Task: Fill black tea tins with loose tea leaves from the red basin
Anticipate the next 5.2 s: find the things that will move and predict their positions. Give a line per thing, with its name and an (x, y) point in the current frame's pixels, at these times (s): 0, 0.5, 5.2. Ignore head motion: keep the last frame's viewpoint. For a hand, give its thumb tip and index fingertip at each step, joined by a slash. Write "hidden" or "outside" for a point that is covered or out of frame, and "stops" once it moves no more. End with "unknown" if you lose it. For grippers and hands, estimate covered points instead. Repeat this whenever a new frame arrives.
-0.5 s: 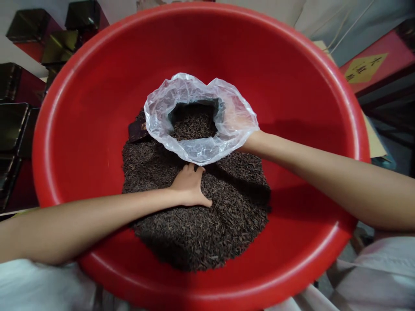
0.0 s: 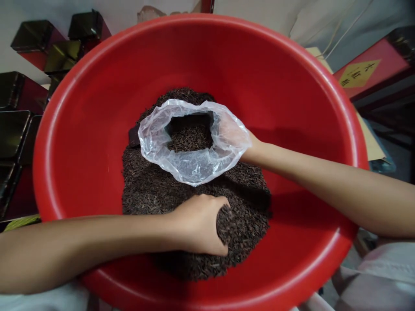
red and black tea tin: hidden (187, 141) (199, 134)
clear plastic liner bag: hidden (190, 140) (211, 136)
handful of dark tea leaves: (224, 225) (214, 211) hidden
left hand: (226, 246)/(227, 219) (221, 220)/(237, 188) (184, 147)/(187, 112)

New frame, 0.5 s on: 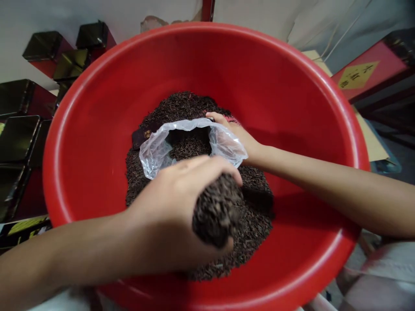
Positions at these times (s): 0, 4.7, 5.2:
red and black tea tin: (189, 143) (200, 137) (201, 137)
clear plastic liner bag: (192, 143) (212, 138) (214, 141)
left hand: (224, 219)/(239, 188) (186, 149)/(188, 115) (184, 145)/(187, 115)
right hand: (208, 143)/(204, 118) (194, 187)/(199, 168) unknown

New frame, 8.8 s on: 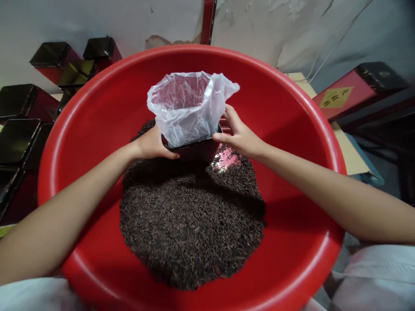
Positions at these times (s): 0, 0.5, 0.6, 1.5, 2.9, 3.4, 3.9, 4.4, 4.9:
red and black tea tin: (193, 145) (197, 150) (197, 150) (202, 160) (200, 162) (199, 162) (198, 149) (200, 144) (203, 140)
clear plastic liner bag: (190, 107) (200, 118) (201, 118) (204, 153) (204, 152) (199, 154) (203, 144) (200, 136) (202, 128)
left hand: (179, 156)/(184, 129) (183, 162)/(183, 119) unknown
right hand: (208, 137)/(209, 103) (205, 148)/(203, 125) (205, 147)/(203, 124) (199, 144)/(210, 140) (199, 153)/(200, 156) (202, 151)/(204, 148) (198, 155)/(194, 137) (195, 157)/(199, 135) (212, 120)/(208, 115)

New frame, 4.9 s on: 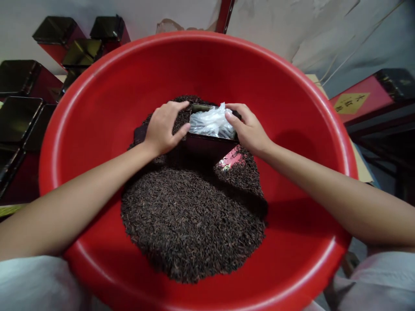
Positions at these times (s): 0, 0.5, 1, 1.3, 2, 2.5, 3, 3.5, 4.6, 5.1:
red and black tea tin: (211, 134) (207, 140) (208, 138) (207, 145) (208, 153) (207, 154) (204, 151) (204, 162) (202, 153) (200, 145)
black tin lid with gold pattern: (140, 133) (156, 131) (150, 82) (206, 107) (213, 129) (211, 130) (208, 127) (207, 143) (207, 129) (202, 120)
clear plastic liner bag: (211, 122) (209, 129) (209, 126) (212, 138) hidden hidden hidden hidden hidden hidden
left hand: (187, 125)/(188, 107) (159, 143)/(152, 124) (151, 98)/(146, 80) (195, 122)/(212, 102) (200, 121)/(193, 110) (197, 118)/(196, 111) (191, 119)/(191, 115) (183, 111)/(188, 122) (196, 124)/(192, 109) (187, 125)/(181, 113)
right hand: (224, 113)/(218, 108) (226, 110)/(217, 112) (242, 98)/(213, 114) (255, 89)/(210, 111) (226, 121)/(221, 113) (218, 121)/(221, 114) (214, 138)/(215, 117) (224, 117)/(217, 126) (212, 161)/(207, 121) (211, 142)/(211, 124)

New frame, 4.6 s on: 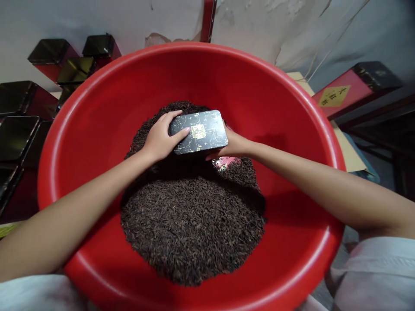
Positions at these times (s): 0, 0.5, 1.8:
red and black tea tin: (197, 155) (194, 147) (202, 154)
black tin lid with gold pattern: (198, 132) (193, 125) (193, 120)
left hand: (188, 128)/(184, 114) (179, 130)/(173, 119) (196, 135)/(188, 120)
right hand: (208, 162)/(200, 124) (205, 144)/(204, 127) (215, 119)/(209, 119)

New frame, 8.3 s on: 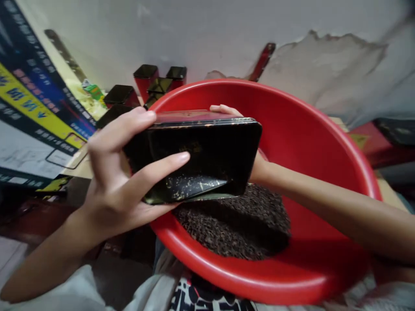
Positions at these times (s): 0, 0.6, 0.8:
red and black tea tin: (198, 157) (234, 143) (228, 150)
right hand: (212, 160)/(211, 109) (239, 160)/(257, 125) (234, 164)/(248, 133)

